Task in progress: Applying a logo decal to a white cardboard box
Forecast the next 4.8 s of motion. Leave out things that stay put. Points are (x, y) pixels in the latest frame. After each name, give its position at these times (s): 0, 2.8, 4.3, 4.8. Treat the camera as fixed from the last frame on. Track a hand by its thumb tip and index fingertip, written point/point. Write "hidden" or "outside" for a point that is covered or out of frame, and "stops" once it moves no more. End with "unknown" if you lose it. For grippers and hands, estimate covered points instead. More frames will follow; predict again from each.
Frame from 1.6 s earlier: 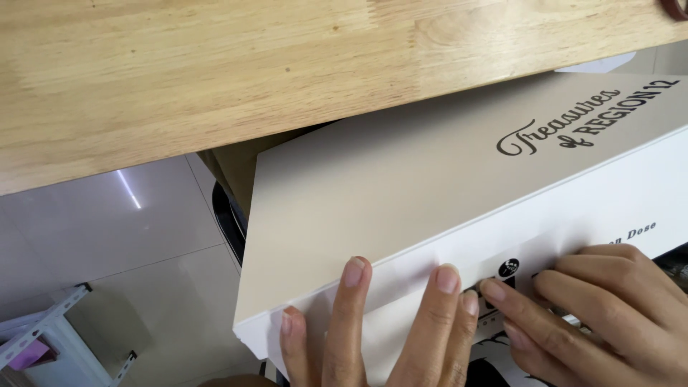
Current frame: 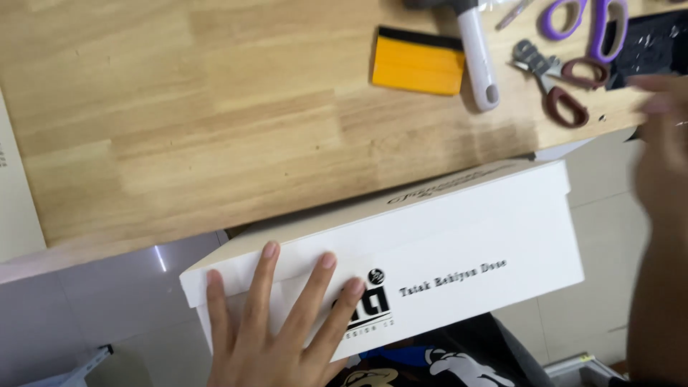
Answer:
white cardboard box with black lettering: (387, 258) (395, 287) stops
small scissors with dark red handles: (559, 86) hidden (493, 339) (499, 353)
black dti logo decal on backing: hidden (345, 297) (409, 363) (402, 365)
left hand: (352, 327)/(361, 278) (361, 328)/(380, 297) outside/(473, 372) outside/(459, 360)
right hand: (630, 89)/(611, 79) (614, 277)/(610, 281) (487, 382)/(458, 301) outside/(441, 326)

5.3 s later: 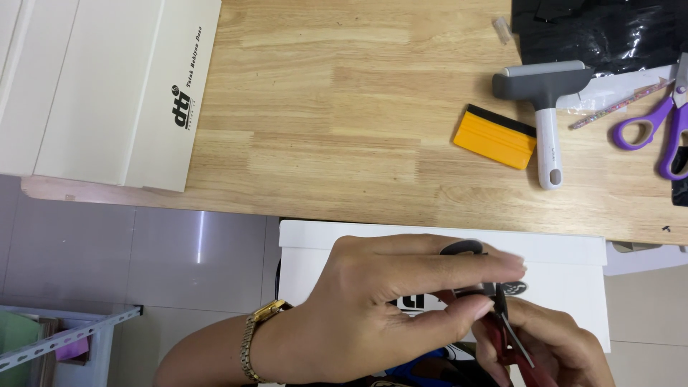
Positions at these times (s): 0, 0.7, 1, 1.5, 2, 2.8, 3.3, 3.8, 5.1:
small scissors with dark red handles: (516, 342) (515, 342) (514, 336) (518, 343) (506, 359) (511, 352) (606, 233) (642, 188) (642, 188)
black dti logo decal on backing: (473, 269) (472, 268) (470, 264) (477, 256) (480, 288) (481, 291) (449, 138) (471, 145) (606, 191)
tiny black vinyl decal piece: hidden hidden hidden hidden hidden hidden (447, 193) (478, 215) outside
left hand: (489, 300)/(515, 268) (489, 296)/(517, 269) (490, 296)/(517, 262) (486, 297)/(497, 270) (462, 326)/(502, 308) (462, 322)/(512, 309) (439, 205)/(466, 133) (473, 224)/(487, 138) (604, 180)/(612, 185)
right hand: outside/(479, 297) outside/(489, 291) (503, 369)/(478, 296) outside/(465, 310) outside/(462, 325) outside/(488, 318) unknown

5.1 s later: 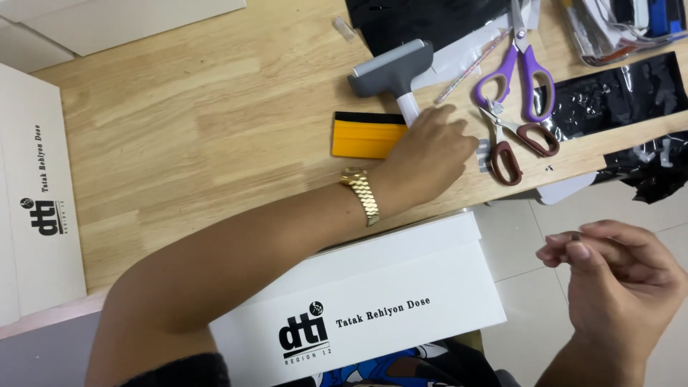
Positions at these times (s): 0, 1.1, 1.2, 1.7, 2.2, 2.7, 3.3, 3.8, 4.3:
tiny black vinyl decal piece: (574, 236) outside outside outside outside (374, 371) outside outside outside
left hand: (460, 157)/(469, 159) outside outside outside/(354, 383) outside outside outside outside outside
right hand: (571, 243)/(588, 232) outside/(392, 383) outside outside outside outside outside outside outside

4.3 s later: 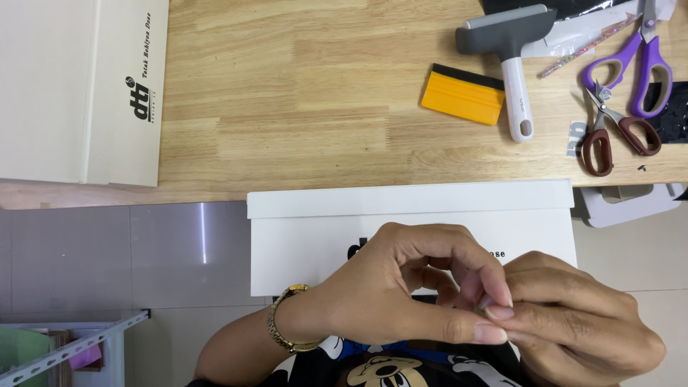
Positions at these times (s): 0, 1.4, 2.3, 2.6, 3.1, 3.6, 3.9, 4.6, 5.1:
tiny black vinyl decal piece: (484, 310) (482, 324) (485, 319) (485, 315) (483, 313) (475, 312) (471, 312) (474, 291) (474, 286)
left hand: (498, 335)/(499, 301) (483, 348)/(475, 298) (483, 331)/(477, 291) (477, 324)/(478, 304) (470, 315)/(480, 299) (467, 313)/(474, 300) (462, 310)/(466, 303) (463, 275)/(466, 290) (459, 286)/(465, 288)
right hand: (493, 320)/(494, 308) (479, 336)/(488, 330) (475, 315)/(494, 316) (479, 314)/(496, 308) (484, 316)/(492, 304) (483, 321)/(486, 304) (479, 319)/(481, 303) (477, 301)/(486, 282) (516, 265)/(514, 262)

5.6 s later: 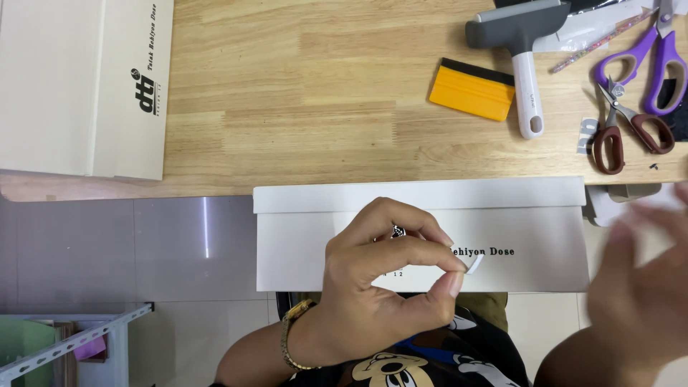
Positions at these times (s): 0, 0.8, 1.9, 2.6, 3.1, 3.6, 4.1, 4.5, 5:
white cardboard box with black lettering: (420, 234) (420, 234) (415, 248) (423, 249) (427, 252) (429, 253) stops
tiny black vinyl decal piece: (474, 264) (465, 264) (441, 322) (445, 297) (447, 294) stops
left hand: (457, 267)/(461, 269) (461, 265)/(463, 271) (407, 270)/(404, 235) (425, 286)/(425, 262) (431, 288)/(426, 266) (441, 299)/(434, 273) (437, 293)/(437, 268) (436, 291)/(433, 269) (440, 292)/(436, 283)
right hand: (586, 244)/(596, 232) (478, 276)/(496, 282) (462, 339)/(473, 328) (471, 311)/(483, 306) (472, 308)/(483, 304) (470, 305)/(480, 304) (469, 304)/(478, 304) (468, 305)/(477, 306) (464, 302)/(475, 305)

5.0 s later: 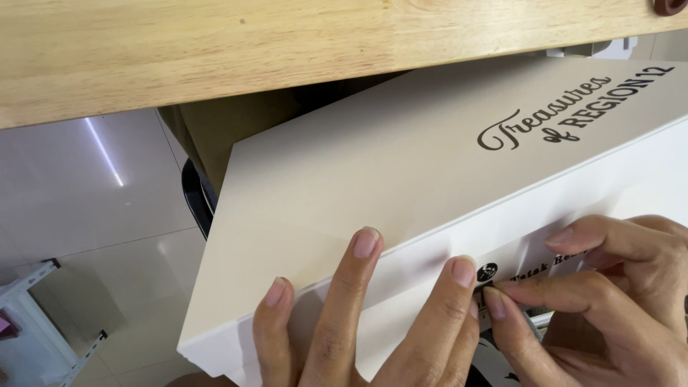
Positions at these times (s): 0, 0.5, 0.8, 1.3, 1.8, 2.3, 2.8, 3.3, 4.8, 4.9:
left hand: (474, 293)/(470, 282) (470, 288)/(475, 274) (493, 293)/(477, 273) (532, 293)/(508, 266) (459, 293)/(465, 261) (453, 283)/(470, 272) (468, 304)/(485, 289) (470, 286)/(474, 257) (441, 297)/(448, 284) (445, 299)/(451, 293)
right hand: (487, 269)/(509, 277) (523, 277)/(509, 269) (548, 277)/(509, 265) (544, 327)/(521, 290) (517, 321)/(503, 290) (515, 321)/(502, 288) (519, 315)/(503, 278) (508, 311)/(501, 273) (485, 316)/(461, 287) (487, 317)/(469, 285)

